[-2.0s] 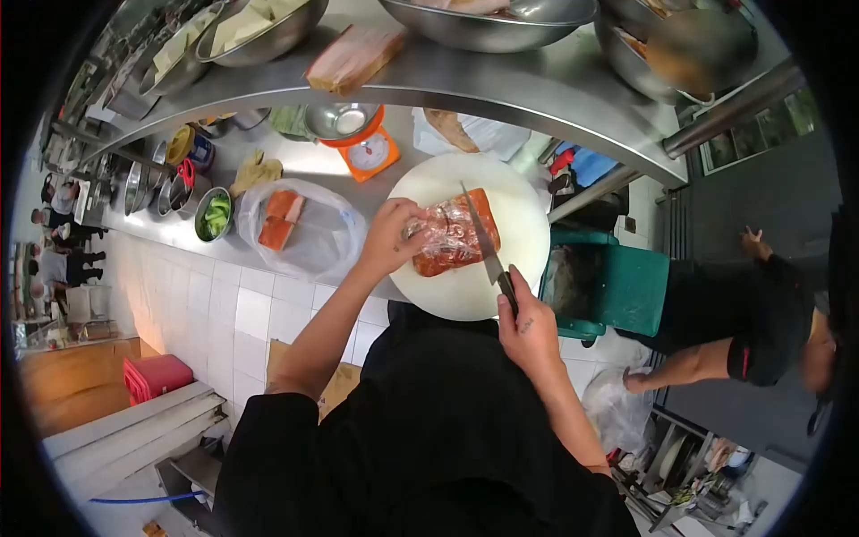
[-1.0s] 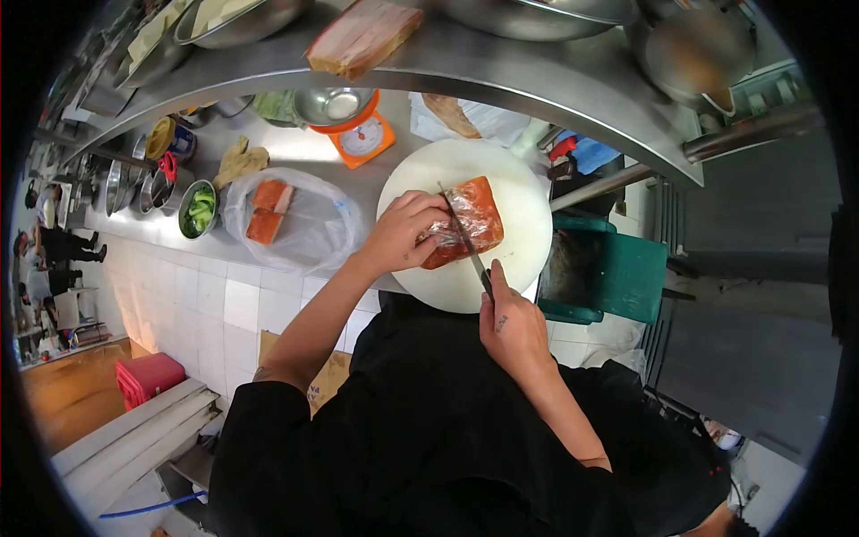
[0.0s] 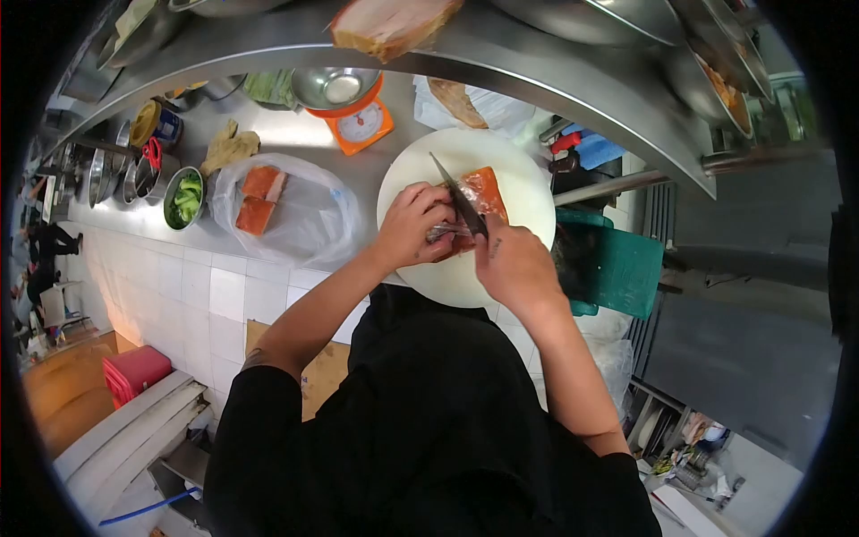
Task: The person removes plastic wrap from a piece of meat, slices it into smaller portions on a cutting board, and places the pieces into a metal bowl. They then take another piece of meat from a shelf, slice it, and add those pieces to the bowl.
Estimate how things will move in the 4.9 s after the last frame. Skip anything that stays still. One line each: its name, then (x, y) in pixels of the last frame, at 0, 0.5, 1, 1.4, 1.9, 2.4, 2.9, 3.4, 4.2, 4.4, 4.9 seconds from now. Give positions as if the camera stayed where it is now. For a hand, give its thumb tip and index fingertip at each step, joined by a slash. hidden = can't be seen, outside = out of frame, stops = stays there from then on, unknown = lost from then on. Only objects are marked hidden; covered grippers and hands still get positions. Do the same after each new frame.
black-handled kitchen knife: (463, 204) (478, 239) (463, 219) (485, 241) (492, 251) (498, 264) (501, 261) (511, 274) (513, 289) (522, 305) (513, 293)
smaller pork belly piece: (446, 228) (446, 226) (443, 227) (443, 221) (438, 214) (437, 213) (434, 215) stops
clear plastic wrap: (443, 231) (446, 232) (443, 225) (439, 221) (433, 208) (425, 205) (427, 203) (393, 223) (592, 268) (586, 269) hidden
left hand: (444, 237)/(449, 219) (448, 239)/(452, 222) (448, 227)/(450, 210) (438, 246)/(439, 214) (430, 233)/(442, 176) (420, 225)/(424, 204) (416, 217)/(428, 210) (380, 225)/(388, 218) (603, 255)/(602, 245) (596, 265)/(598, 256) (608, 253)/(614, 251)
right hand: (483, 238)/(492, 231) (495, 274)/(506, 267) (475, 246)/(489, 243) (505, 270)/(520, 272) (506, 290)/(515, 287) (516, 309)/(522, 299) (520, 308)/(527, 296) (524, 314)/(531, 302) (520, 318)/(528, 304) stops

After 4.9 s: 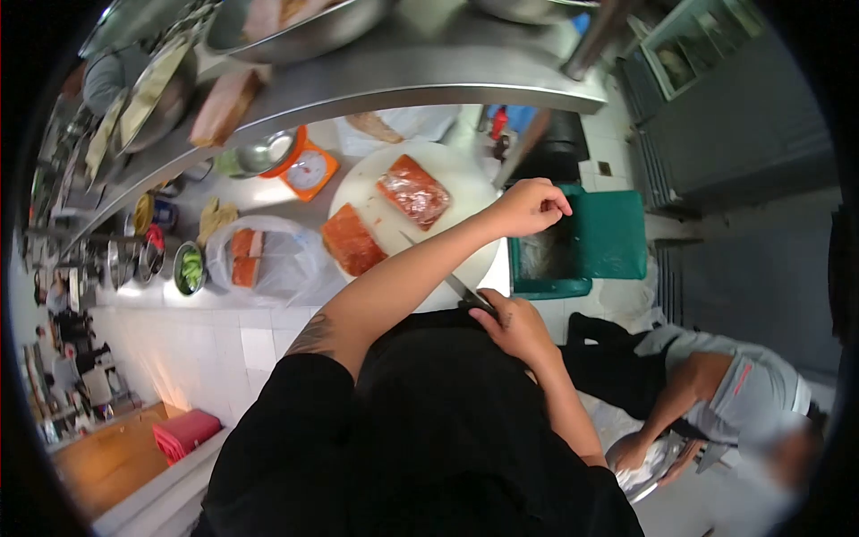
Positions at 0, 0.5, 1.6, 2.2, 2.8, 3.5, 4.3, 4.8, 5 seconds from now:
black-handled kitchen knife: (459, 286) (428, 255) (450, 267) (452, 267) (469, 288) (444, 230) (412, 250) (423, 255) (421, 261)
smaller pork belly piece: (352, 240) (350, 250) (362, 242) (362, 242) (362, 242) (360, 244) (368, 232) stops
clear plastic wrap: (415, 195) (415, 195) (442, 180) (444, 190) (563, 228) hidden hidden hidden hidden
left hand: (557, 217)/(564, 214) (336, 257)/(369, 229) (441, 158)/(441, 155) (455, 187)/(452, 175) (554, 233)/(560, 213) (342, 265)/(368, 216) (372, 232)/(352, 207) (375, 227)/(353, 203) (345, 217)/(334, 208)
right hand: (475, 312)/(481, 295) (452, 282)/(456, 271) (472, 301)/(475, 279) (473, 302)/(475, 279) (471, 303)/(470, 278) (469, 250)/(468, 235) (437, 286)/(441, 266) (449, 286)/(452, 263) (448, 293)/(448, 268)

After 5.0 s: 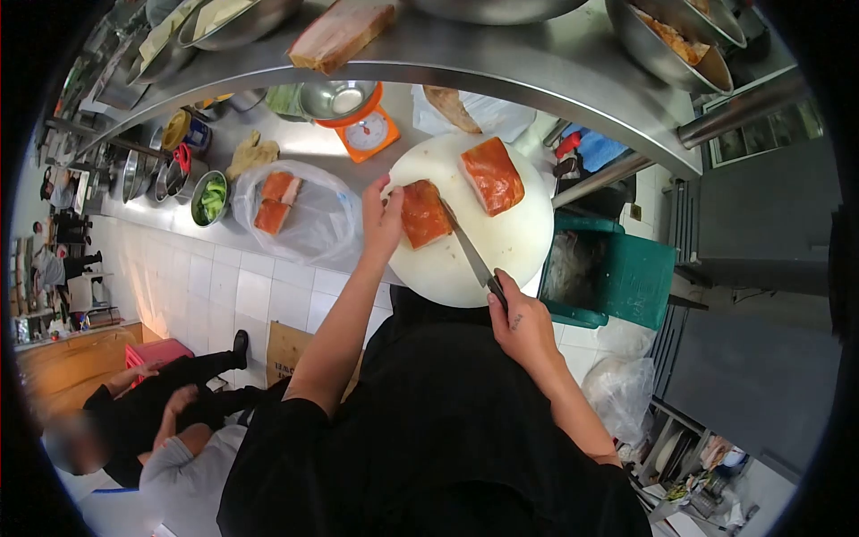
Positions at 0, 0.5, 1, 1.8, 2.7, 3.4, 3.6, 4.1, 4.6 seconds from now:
black-handled kitchen knife: (475, 258) (473, 255) (465, 238) (452, 207) (444, 206) (504, 236) (514, 242) (528, 256) (531, 250)
smaller pork belly piece: (424, 213) (422, 213) (431, 211) (432, 211) (427, 209) (422, 232) stops
thin pork trimmings: hidden hidden hidden hidden (424, 166) (424, 166) (465, 192) (467, 196) (447, 178)
left hand: (402, 191)/(390, 177) (385, 179)/(388, 176) (432, 205)/(418, 192) (430, 204)/(415, 190) (430, 205)/(416, 191) (430, 191)/(418, 172) (449, 159)/(438, 140) (480, 213)/(454, 151) (453, 178)/(446, 161)
right hand: (494, 297)/(499, 272) (490, 293)/(495, 270) (482, 275)/(489, 261) (468, 232)/(480, 230) (459, 234)/(476, 235) (517, 274)/(523, 276) (522, 284)/(526, 282) (534, 301)/(536, 297) (534, 294)/(537, 290)

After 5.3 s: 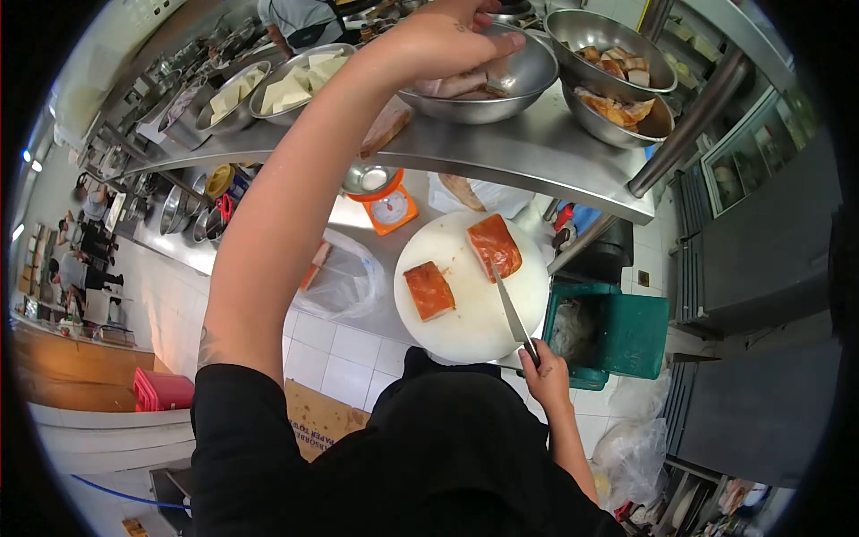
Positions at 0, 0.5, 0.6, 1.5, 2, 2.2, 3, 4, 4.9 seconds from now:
black-handled kitchen knife: (514, 318) (505, 321) (499, 316) (497, 305) (500, 309) (499, 308) (465, 276) (461, 268) (519, 326)
smaller pork belly piece: (429, 290) (429, 290) (434, 283) (442, 263) (450, 283) (449, 288) (440, 269) (438, 272) (472, 282)
left hand: (506, 44)/(491, 7) (422, 296)/(401, 274) (452, 298)/(421, 264) (448, 284)/(445, 239) (449, 300)/(446, 277) (451, 304)/(444, 286) (435, 277)/(437, 268) (433, 280)/(439, 269) (465, 280)/(481, 268)
right hand: (521, 352)/(530, 343) (515, 352)/(522, 344) (509, 348)/(516, 341) (507, 338)/(514, 330) (508, 340)/(516, 332) (508, 340)/(515, 331) (486, 302)/(493, 297) (475, 292)/(490, 293) (527, 362)/(537, 358)

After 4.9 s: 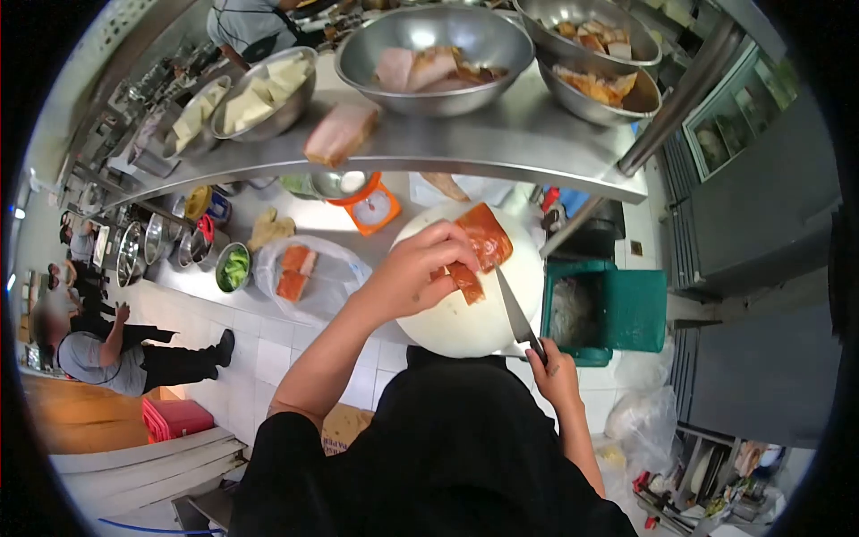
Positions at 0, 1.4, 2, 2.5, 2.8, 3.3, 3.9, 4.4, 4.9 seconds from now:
black-handled kitchen knife: (517, 315) (509, 308) (509, 309) (510, 308) (508, 312) (483, 298) (442, 288) (439, 288) (412, 259)
smaller pork belly piece: (463, 282) (418, 239) hidden hidden hidden (422, 277) (410, 274) (402, 269) (389, 275)
thin pork slice: (442, 273) (462, 48) (462, 48) (462, 48) (462, 48) hidden hidden hidden hidden
left hand: (455, 280)/(470, 267) (427, 248)/(410, 212) (361, 172)/(355, 152) (357, 172)/(352, 157) (356, 171)/(350, 150) (429, 301)/(419, 261) (424, 294)/(422, 281) stops
right hand: (529, 351)/(538, 346) (519, 341)/(529, 332) (515, 344)/(525, 335) (519, 342)/(528, 333) (517, 343)/(525, 332) (501, 334)/(505, 314) (466, 320)/(472, 298) (462, 321)/(471, 308) (438, 278)/(447, 278)

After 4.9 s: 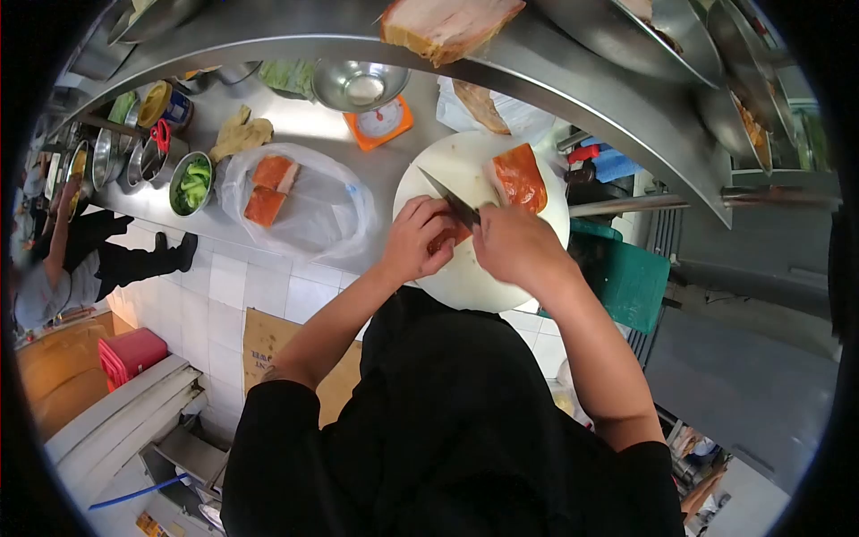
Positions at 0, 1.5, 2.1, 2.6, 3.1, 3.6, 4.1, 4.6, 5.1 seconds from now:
black-handled kitchen knife: (454, 201) (478, 238) (545, 280) (548, 279) (546, 279) stops
smaller pork belly piece: (447, 234) (483, 264) (498, 295) stops
thick pork belly slice: hidden (472, 209) (486, 206) (488, 193) outside outside hidden hidden hidden
pale pork slab: (448, 24) (448, 24) (448, 24) (448, 24) (448, 24) (467, 4) (504, 17) (463, 3) (473, 6)
left hand: (450, 241)/(452, 226) (453, 244)/(448, 213) (483, 230)/(474, 177) (491, 220)/(492, 178) (445, 45)/outside outside (513, 70)/(525, 20) (466, 19)/outside (448, 112)/(390, 32)
right hand: (487, 233)/(493, 233) (498, 260)/(516, 262) (553, 317)/(561, 319) stops

